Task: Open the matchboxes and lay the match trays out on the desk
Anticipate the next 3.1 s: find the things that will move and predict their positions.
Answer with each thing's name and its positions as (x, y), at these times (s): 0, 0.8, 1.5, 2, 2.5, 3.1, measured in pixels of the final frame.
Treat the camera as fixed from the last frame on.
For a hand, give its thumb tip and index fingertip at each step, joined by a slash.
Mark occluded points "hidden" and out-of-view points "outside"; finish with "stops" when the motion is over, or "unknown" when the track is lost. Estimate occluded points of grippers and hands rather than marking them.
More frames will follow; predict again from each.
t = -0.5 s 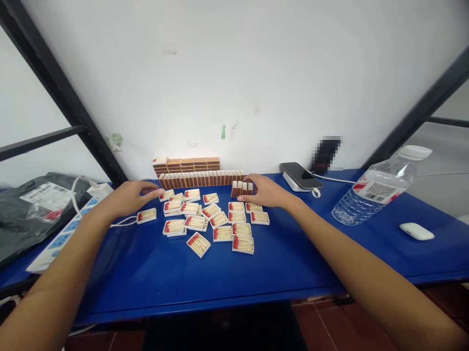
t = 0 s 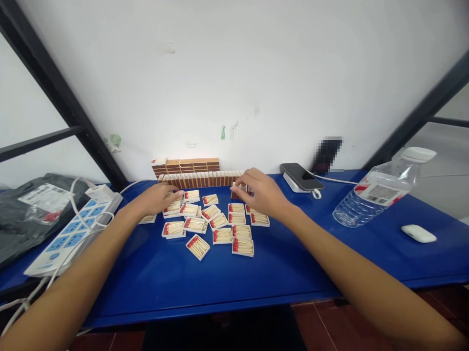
bunch of open match trays: (214, 220) (210, 234) (211, 238) stops
left hand: (185, 192)/(181, 196) (196, 207)/(198, 212) (200, 210)/(204, 214) (172, 175)/(169, 172) (162, 164)/(155, 165) (166, 167)/(159, 163)
right hand: (233, 189)/(236, 190) (197, 210)/(199, 208) (203, 218)/(202, 208) (210, 167)/(215, 167) (217, 150)/(227, 166) (223, 151)/(231, 167)

